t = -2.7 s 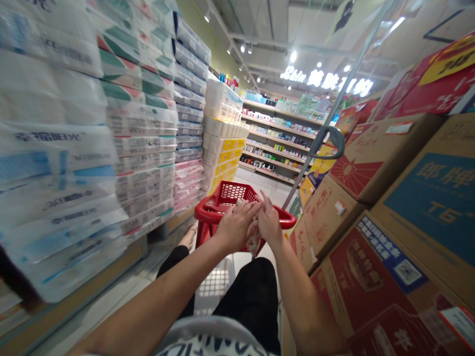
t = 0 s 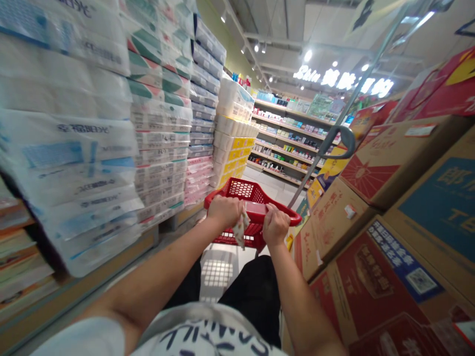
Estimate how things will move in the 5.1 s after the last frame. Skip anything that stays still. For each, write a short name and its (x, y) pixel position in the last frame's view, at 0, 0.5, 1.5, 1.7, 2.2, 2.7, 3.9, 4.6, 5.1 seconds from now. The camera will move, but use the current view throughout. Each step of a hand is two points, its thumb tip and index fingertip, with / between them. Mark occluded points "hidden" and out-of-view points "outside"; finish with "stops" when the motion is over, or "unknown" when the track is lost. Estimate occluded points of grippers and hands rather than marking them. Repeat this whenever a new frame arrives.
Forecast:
crumpled pale cleaning cloth: (240, 225) (239, 215) (243, 211) (245, 218) (248, 210) (250, 210) (250, 203) (218, 214) (234, 206)
left hand: (243, 203)/(236, 208) (238, 197)/(233, 201) (244, 202)/(242, 196) (243, 199)/(239, 202) (249, 201)/(247, 194) (254, 204)/(253, 197) (254, 216)/(259, 205) (218, 205)/(223, 196) (234, 207)/(239, 194)

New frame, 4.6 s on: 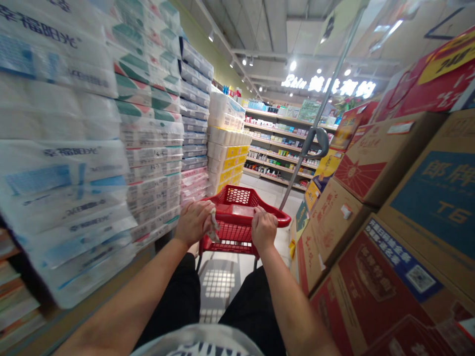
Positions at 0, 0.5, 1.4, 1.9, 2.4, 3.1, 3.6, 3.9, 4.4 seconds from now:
crumpled pale cleaning cloth: (212, 225) (228, 216) (224, 226) (216, 222) (241, 207) (219, 216) (215, 220) (216, 218) (224, 208)
left hand: (211, 217)/(216, 207) (228, 217)/(232, 204) (225, 218)/(230, 208) (214, 214)/(218, 203) (247, 227)/(253, 212) (218, 222)/(223, 208) (213, 220)/(216, 207) (215, 220)/(218, 207) (226, 223)/(231, 207)

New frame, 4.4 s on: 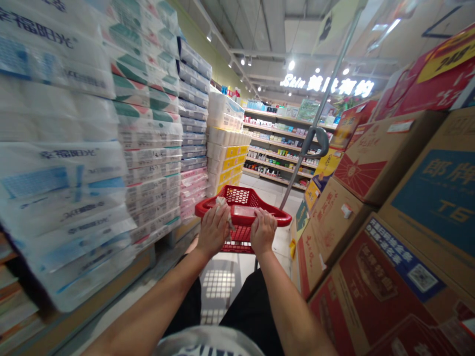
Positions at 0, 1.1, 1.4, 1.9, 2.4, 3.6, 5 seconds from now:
crumpled pale cleaning cloth: (223, 209) (219, 219) (215, 223) (215, 222) (216, 219) (247, 224) (266, 226)
left hand: (226, 224)/(231, 208) (218, 226)/(226, 210) (209, 220)/(212, 205) (211, 219)/(212, 205) (216, 223)/(221, 207) (245, 228)/(249, 210) (238, 210)/(237, 211)
right hand: (257, 219)/(255, 211) (257, 219)/(255, 211) (256, 219)/(254, 211) (257, 220)/(255, 211) (257, 219)/(254, 211) (255, 217)/(254, 209) (264, 200)/(262, 199)

